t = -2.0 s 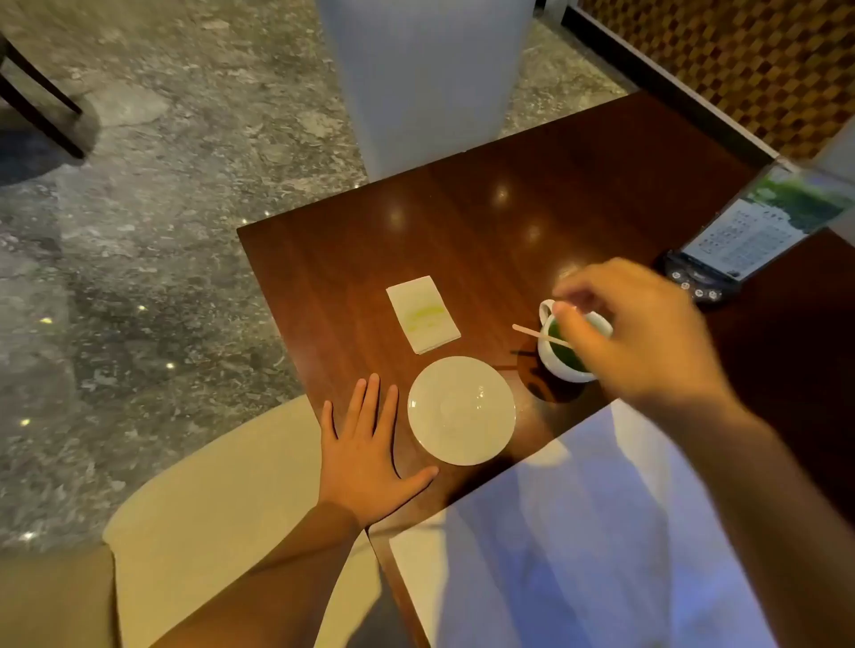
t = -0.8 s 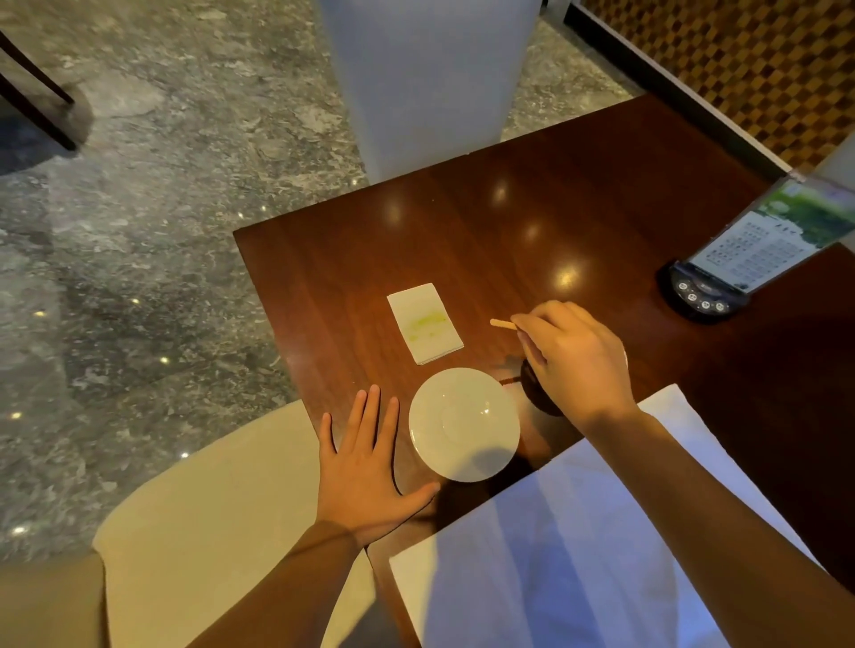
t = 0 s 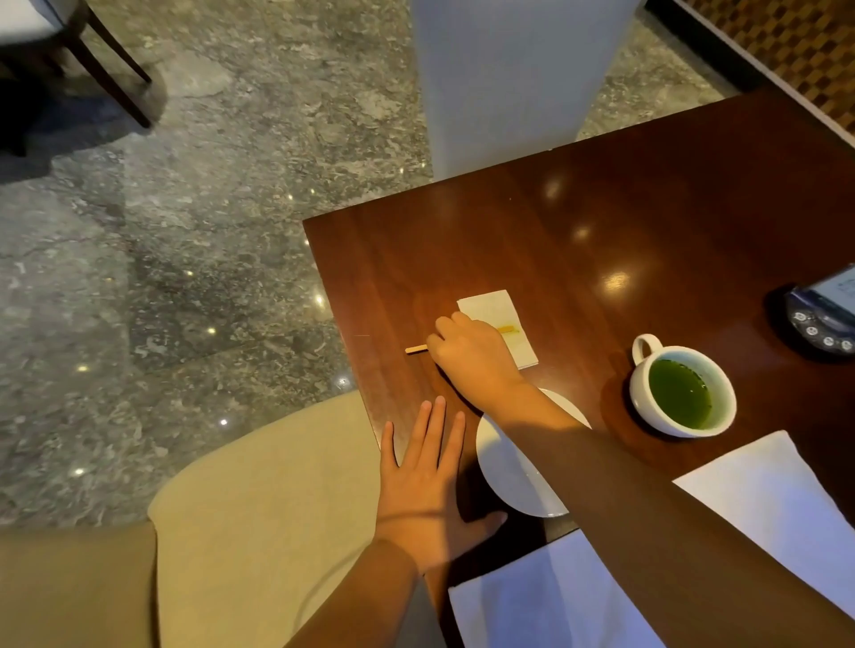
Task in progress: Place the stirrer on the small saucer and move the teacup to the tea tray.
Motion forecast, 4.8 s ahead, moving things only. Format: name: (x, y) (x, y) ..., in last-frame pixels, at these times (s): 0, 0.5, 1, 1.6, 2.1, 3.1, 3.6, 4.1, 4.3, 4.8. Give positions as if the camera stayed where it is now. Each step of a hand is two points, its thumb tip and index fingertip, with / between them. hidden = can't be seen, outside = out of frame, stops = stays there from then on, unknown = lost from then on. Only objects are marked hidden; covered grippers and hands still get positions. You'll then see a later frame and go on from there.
white teacup of green tea: (681, 391) (681, 391) (681, 391) (681, 392) (668, 394) (552, 437) (545, 437) (547, 437) (546, 441) (549, 447)
left hand: (505, 512)/(456, 420) (505, 509)/(462, 415) (505, 507)/(458, 415) (508, 503)/(458, 414) (508, 501)/(458, 416) (507, 502)/(458, 415) (508, 500)/(460, 416) (508, 502)/(460, 414) (513, 512)/(461, 408) (493, 513)/(470, 477)
right hand: (453, 362)/(445, 351) (436, 368)/(444, 356) (502, 365)/(509, 329) (647, 417)/(671, 340) (633, 421)/(655, 342) (517, 469)/(532, 377) (518, 491)/(536, 405) (513, 470)/(532, 380) (511, 471)/(535, 380) (582, 552)/(604, 503)

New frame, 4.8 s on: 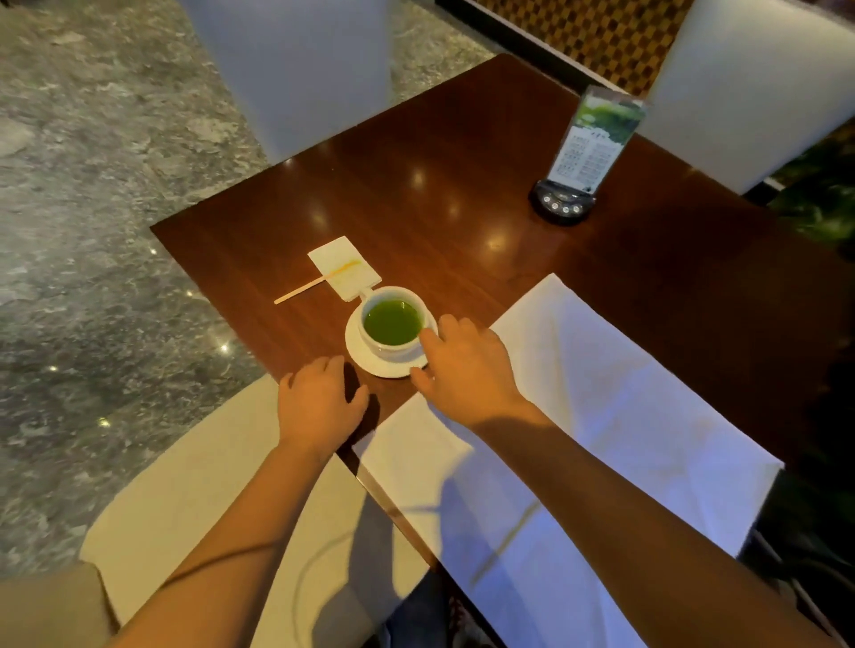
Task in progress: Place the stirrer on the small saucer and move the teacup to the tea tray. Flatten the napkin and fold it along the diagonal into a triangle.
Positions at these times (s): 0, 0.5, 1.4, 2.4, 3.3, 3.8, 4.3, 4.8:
large white cloth napkin: (561, 448) (543, 446) (525, 434) (520, 455) (525, 429) (529, 428) (527, 438) (541, 448)
left hand: (365, 380)/(345, 366) (567, 560)/(554, 504) (496, 475)/(463, 430) (539, 458)/(498, 409) (562, 590)/(540, 522) outside outside outside
right hand: (406, 358)/(418, 330) (589, 554)/(581, 508) (697, 451)/(711, 414) (539, 311)/(535, 276) (634, 615)/(622, 548) outside outside outside/(685, 646)

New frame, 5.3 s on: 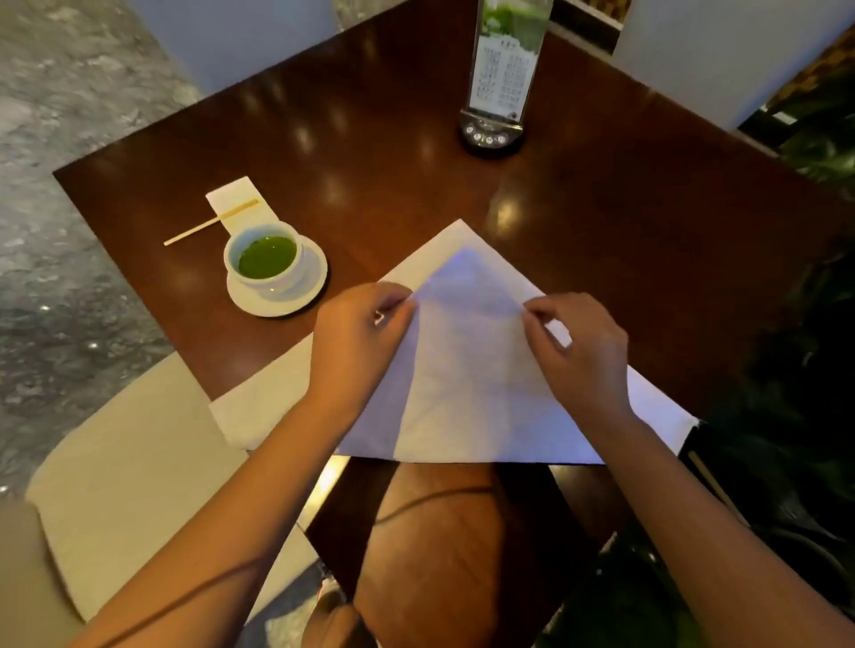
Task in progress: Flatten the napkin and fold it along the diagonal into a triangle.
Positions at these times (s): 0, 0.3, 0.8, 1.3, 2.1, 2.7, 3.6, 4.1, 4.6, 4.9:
large white cloth napkin: (461, 374) (455, 352) (447, 348) (451, 335) (451, 350) (447, 351) (452, 376) (456, 375) (452, 376) (451, 380)
left hand: (411, 297)/(418, 301) (421, 254)/(419, 258) (421, 244)/(414, 250) (433, 304)/(425, 266) (456, 401)/(433, 355) (439, 395)/(427, 357) (454, 399)/(425, 361) (471, 408)/(428, 359) stops
right hand: (532, 311)/(526, 307) (505, 258)/(506, 261) (502, 245)/(502, 251) (474, 307)/(481, 270) (569, 398)/(590, 356) (451, 396)/(466, 350) (442, 370)/(450, 336) (445, 296)/(460, 256) (652, 433)/(677, 398) (666, 433)/(677, 405)

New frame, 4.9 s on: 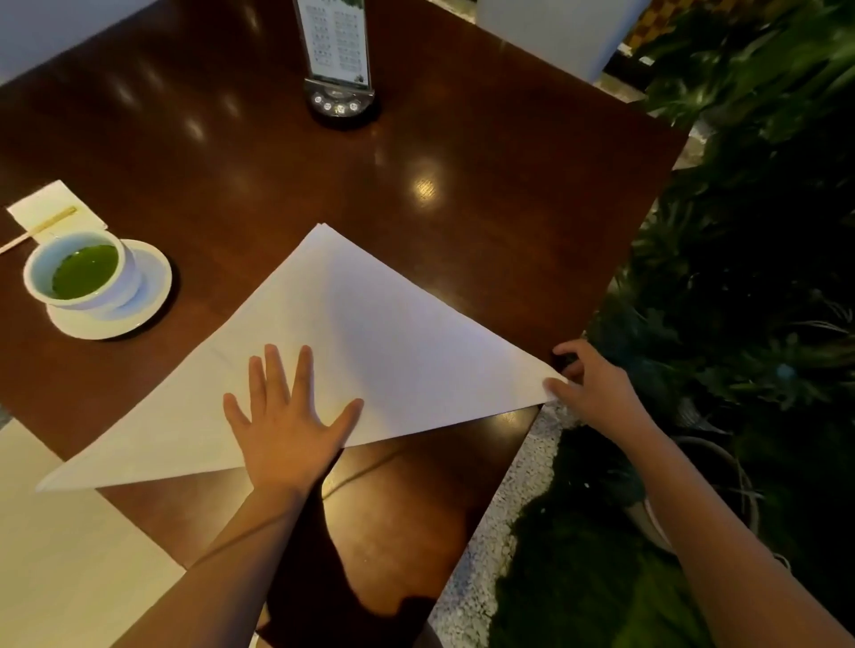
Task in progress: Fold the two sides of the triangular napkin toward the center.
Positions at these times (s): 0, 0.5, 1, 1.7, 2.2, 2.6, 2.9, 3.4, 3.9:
large white cloth napkin: (327, 367) (323, 363) (296, 361) (294, 365) (300, 365) (299, 363) (297, 365) (300, 363) (303, 360)
left hand: (357, 393)/(303, 350) (375, 377)/(343, 335) (374, 380)/(345, 331) (353, 372)/(342, 341) (355, 372)/(344, 348) (357, 371)/(346, 350) (362, 381)/(345, 347) (344, 430)/(334, 383) (162, 457)/(71, 447)
right hand: (542, 377)/(551, 348) (529, 321)/(503, 332) (376, 217)/(377, 221) (333, 244)/(331, 219) (309, 261)/(314, 222) (363, 333)/(384, 296) (357, 328)/(387, 284) (355, 332)/(381, 281) (263, 415)/(273, 358)

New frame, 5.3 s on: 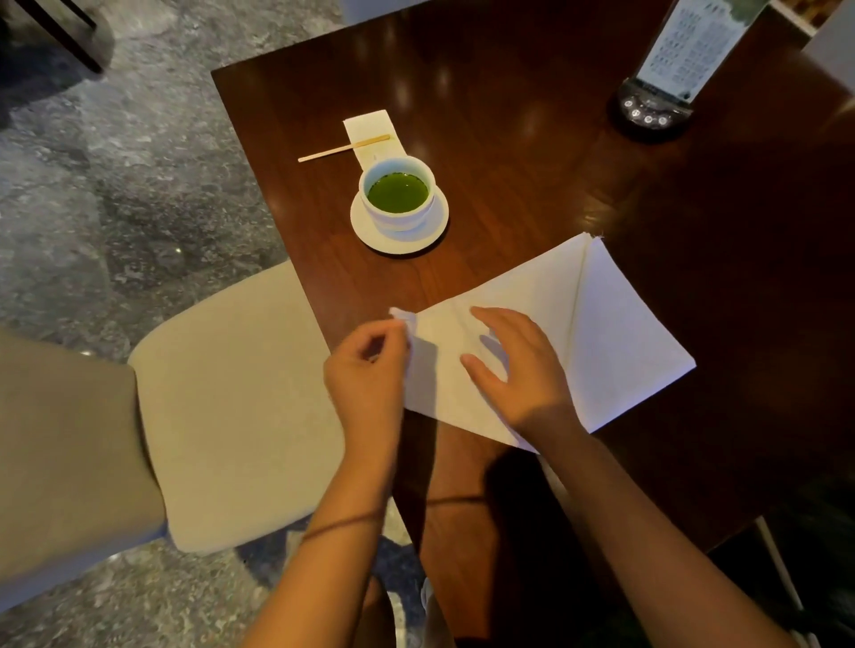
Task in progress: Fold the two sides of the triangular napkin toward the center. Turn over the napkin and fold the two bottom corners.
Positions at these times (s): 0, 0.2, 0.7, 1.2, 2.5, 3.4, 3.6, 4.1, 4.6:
large white cloth napkin: (548, 354) (566, 347) (569, 339) (567, 343) (560, 365) (552, 412) (552, 420) (549, 434) (552, 418)
left hand: (396, 329)/(411, 321) (448, 316)/(473, 313) (510, 293)/(529, 285) (541, 334)/(541, 292) (528, 319)/(498, 278) (517, 333)/(507, 317) (512, 340)/(504, 325) (507, 347)/(507, 342) (501, 344)/(502, 342)
right hand: (455, 350)/(471, 304) (461, 327)/(462, 301) (545, 267)/(538, 259) (580, 231)/(582, 233) (548, 297)/(556, 258) (612, 359)/(626, 346) (615, 366)/(624, 370) (607, 390)/(628, 396) (619, 368)/(620, 368)

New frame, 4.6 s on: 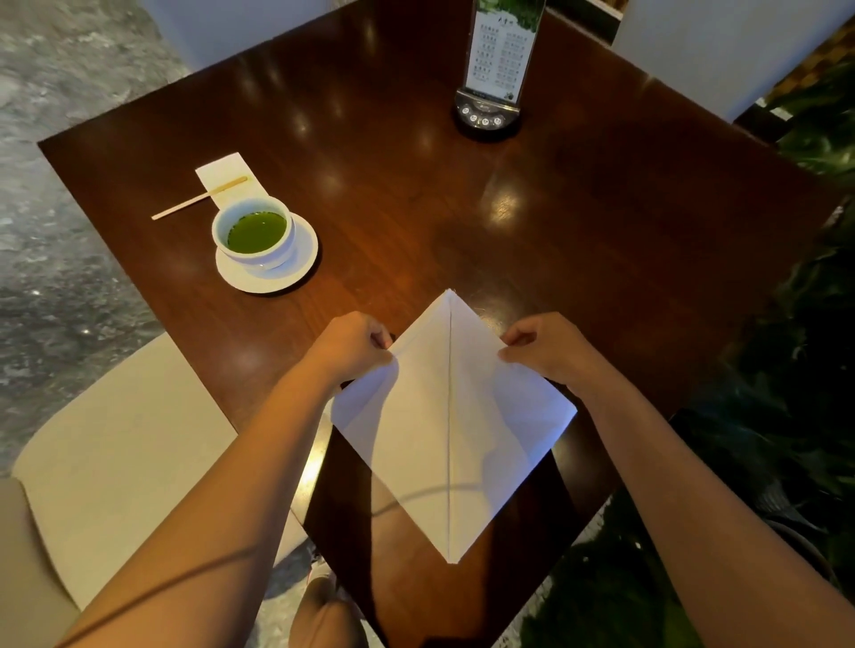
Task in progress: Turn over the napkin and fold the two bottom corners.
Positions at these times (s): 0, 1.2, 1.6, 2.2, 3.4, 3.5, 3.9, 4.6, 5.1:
large white cloth napkin: (450, 414) (451, 354) (458, 384) (458, 386) (457, 383) (457, 384) (457, 384) (455, 417) (456, 391)
left hand: (391, 356)/(391, 355) (446, 365)/(424, 313) (462, 406)/(429, 347) (458, 408)/(426, 346) (417, 476)/(439, 421) (410, 474)/(430, 431) (417, 442)/(434, 428) (404, 481)/(408, 471) (395, 409)/(400, 396)
right hand: (497, 353)/(498, 352) (466, 368)/(489, 328) (483, 394)/(500, 353) (458, 286)/(481, 251) (508, 470)/(488, 427) (512, 480)/(489, 440) (512, 447)/(496, 439) (523, 490)/(507, 475) (517, 421)/(519, 409)

